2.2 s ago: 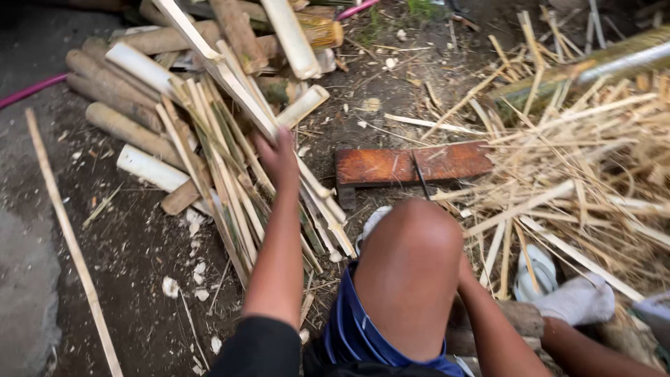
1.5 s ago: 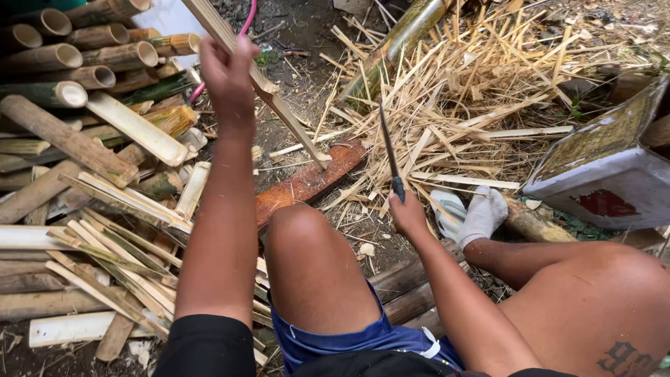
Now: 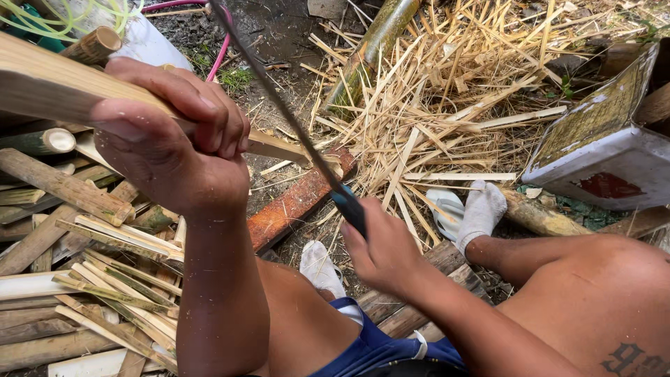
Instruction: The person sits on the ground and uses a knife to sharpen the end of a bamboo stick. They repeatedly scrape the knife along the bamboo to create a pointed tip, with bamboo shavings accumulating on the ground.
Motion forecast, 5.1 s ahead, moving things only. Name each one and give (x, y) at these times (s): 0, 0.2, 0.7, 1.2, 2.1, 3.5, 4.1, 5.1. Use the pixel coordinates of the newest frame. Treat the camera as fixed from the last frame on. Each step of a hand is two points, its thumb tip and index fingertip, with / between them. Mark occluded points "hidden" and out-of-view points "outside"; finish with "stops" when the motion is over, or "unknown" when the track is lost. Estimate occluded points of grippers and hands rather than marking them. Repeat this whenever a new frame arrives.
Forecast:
long split bamboo stick: (199, 124) (211, 131) (225, 143) (227, 145) (192, 131) (150, 132) (220, 161) (210, 177)
long knife with dark blue handle: (293, 124) (288, 136) (274, 135) (280, 128) (333, 162) (329, 183) (236, 182) (204, 181)
left hand: (108, 120)/(192, 115) (105, 130)/(183, 116) (74, 152)/(147, 135) (75, 152)/(136, 148) (38, 110)/(102, 130) (77, 100)/(87, 90) (113, 160)/(149, 165) (84, 197)/(123, 204)
right hand: (346, 227)/(354, 213) (342, 224)/(352, 214) (343, 231)/(347, 214) (333, 212)/(344, 203) (347, 198)/(357, 199) (348, 230)/(356, 220) (324, 255)/(330, 236) (312, 246)/(318, 226)

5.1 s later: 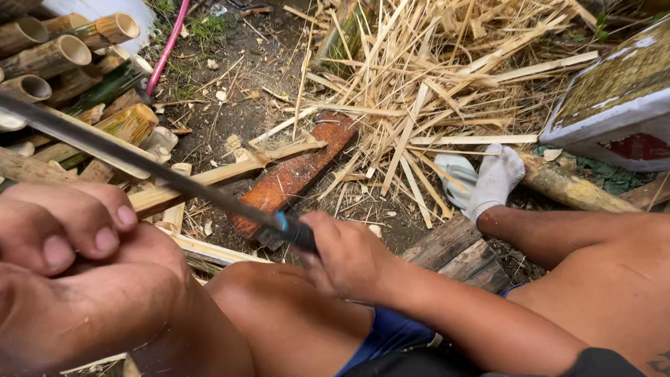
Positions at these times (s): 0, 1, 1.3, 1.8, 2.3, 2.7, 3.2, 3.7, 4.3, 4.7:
long split bamboo stick: (167, 195) (138, 150) (131, 158) (119, 161) (122, 145) (60, 200) (57, 350) (117, 341) (79, 307) (121, 268)
long knife with dark blue handle: (173, 180) (313, 149) (297, 165) (326, 149) (344, 162) (298, 123) (244, 122) (253, 117) (243, 104) (274, 134)
left hand: outside/(49, 251) outside/(39, 176) outside/(33, 190) outside/(16, 206) outside/(9, 121) unknown
right hand: (309, 243)/(315, 219) (326, 177)/(340, 175) (316, 191)/(319, 188) (337, 178)/(346, 173) (362, 200)/(371, 201) (365, 215)/(366, 188) (342, 241)/(345, 224) (340, 239)/(348, 224) (351, 249)/(355, 225) (332, 200)/(345, 197)

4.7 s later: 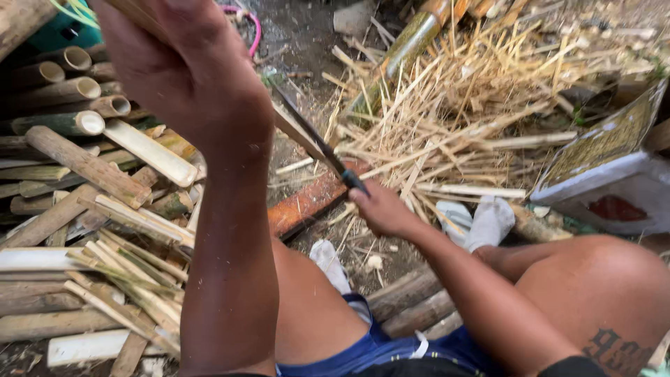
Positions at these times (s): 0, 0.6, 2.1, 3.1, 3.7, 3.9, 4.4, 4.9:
long split bamboo stick: (276, 117) (243, 101) (244, 145) (223, 141) (237, 140) (232, 140) (212, 149) (221, 143)
long knife with dark blue handle: (314, 136) (329, 152) (345, 183) (356, 202) (295, 172) (298, 180) (324, 188) (344, 190)
left hand: (151, 5)/(178, 30) (152, 45)/(186, 63) (148, 118)/(171, 138) (112, 124)/(141, 113) (133, 134)/(166, 132) (125, 125)/(158, 127) (109, 133)/(141, 139) (119, 115)/(151, 138)
right hand: (349, 192)/(359, 195) (349, 192)/(352, 198) (348, 201)/(350, 199) (358, 219)/(366, 210) (317, 212)/(326, 194) (322, 212)/(329, 201) (336, 210)/(344, 205) (348, 208)/(356, 208)

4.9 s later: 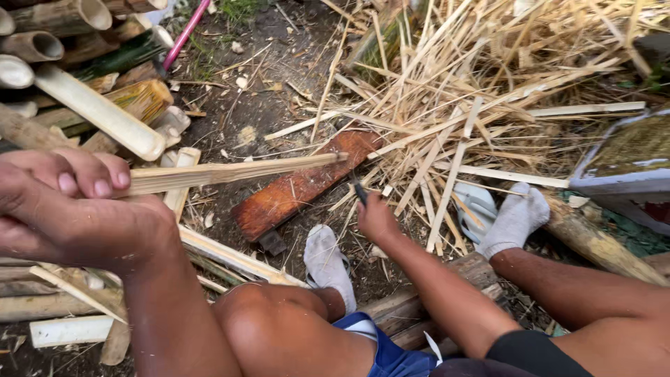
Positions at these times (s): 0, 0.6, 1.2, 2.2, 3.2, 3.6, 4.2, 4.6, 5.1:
long split bamboo stick: (178, 177) (166, 170) (147, 188) (177, 174) (125, 171) (134, 158) (151, 160) (143, 168) (155, 167)
long knife with dark blue handle: (353, 180) (357, 160) (358, 178) (276, 181) (337, 163) (302, 182) (304, 180) (331, 161) (311, 187)
left hand: outside/(61, 193) outside/(59, 191) outside/(25, 187) (22, 182)/(105, 177) outside/(29, 170) outside/(45, 160) (4, 152)/(46, 152) outside/(36, 148) (24, 148)/(60, 155)
right hand: (358, 203)/(367, 201) (366, 200)/(378, 199) (361, 207)/(373, 204) (316, 235)/(324, 210) (353, 195)/(365, 191) (319, 212)/(326, 198) (320, 211)/(328, 194) (340, 195)/(352, 190) (324, 214)/(333, 200)

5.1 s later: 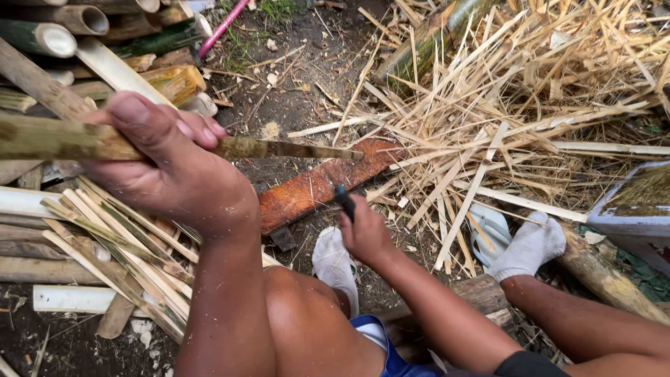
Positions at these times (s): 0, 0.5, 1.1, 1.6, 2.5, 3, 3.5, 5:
long split bamboo stick: (225, 147) (214, 136) (199, 156) (164, 312) (282, 331) (198, 300) (256, 274) (297, 59)
long knife with dark blue handle: (336, 186) (330, 184) (372, 170) (386, 176) (344, 161) (405, 209) (339, 166) (428, 154)
left hand: (121, 113)/(142, 125) (103, 107)/(122, 116) (111, 126)/(113, 121) unknown
right hand: (347, 214)/(356, 202) (348, 208)/(356, 199) (378, 201)/(390, 201) (403, 229)/(413, 228) (377, 251)/(388, 233) (402, 238)/(414, 235) (362, 253)/(379, 239) (426, 209)/(431, 216)

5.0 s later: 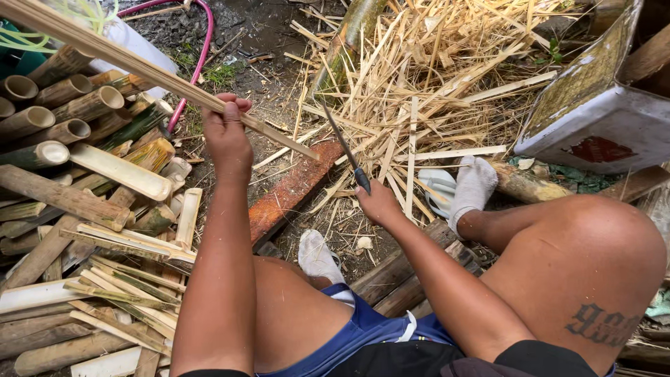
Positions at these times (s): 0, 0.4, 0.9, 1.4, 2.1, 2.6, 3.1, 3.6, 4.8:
long split bamboo stick: (199, 96) (186, 98) (183, 142) (135, 165) (119, 162) (146, 150) (146, 150) (133, 164) (96, 183)
long knife with dark blue handle: (343, 145) (325, 164) (300, 168) (268, 177) (294, 167) (256, 176) (254, 171) (259, 151) (326, 183)
left hand: (225, 99)/(231, 96) (113, 70)/(144, 71) (67, 149)/(112, 145) (18, 164)/(60, 158) (47, 162)/(67, 154) (85, 148)/(100, 154) (51, 157)/(80, 167) (14, 166)/(66, 183) outside/(17, 192)
right hand: (357, 187)/(366, 193) (343, 201)/(353, 198) (310, 204)/(323, 199) (305, 214)/(312, 202) (321, 211)/(330, 212) (275, 216)/(281, 201) (271, 204)/(277, 191) (285, 190)/(297, 184) (345, 221)/(353, 217)

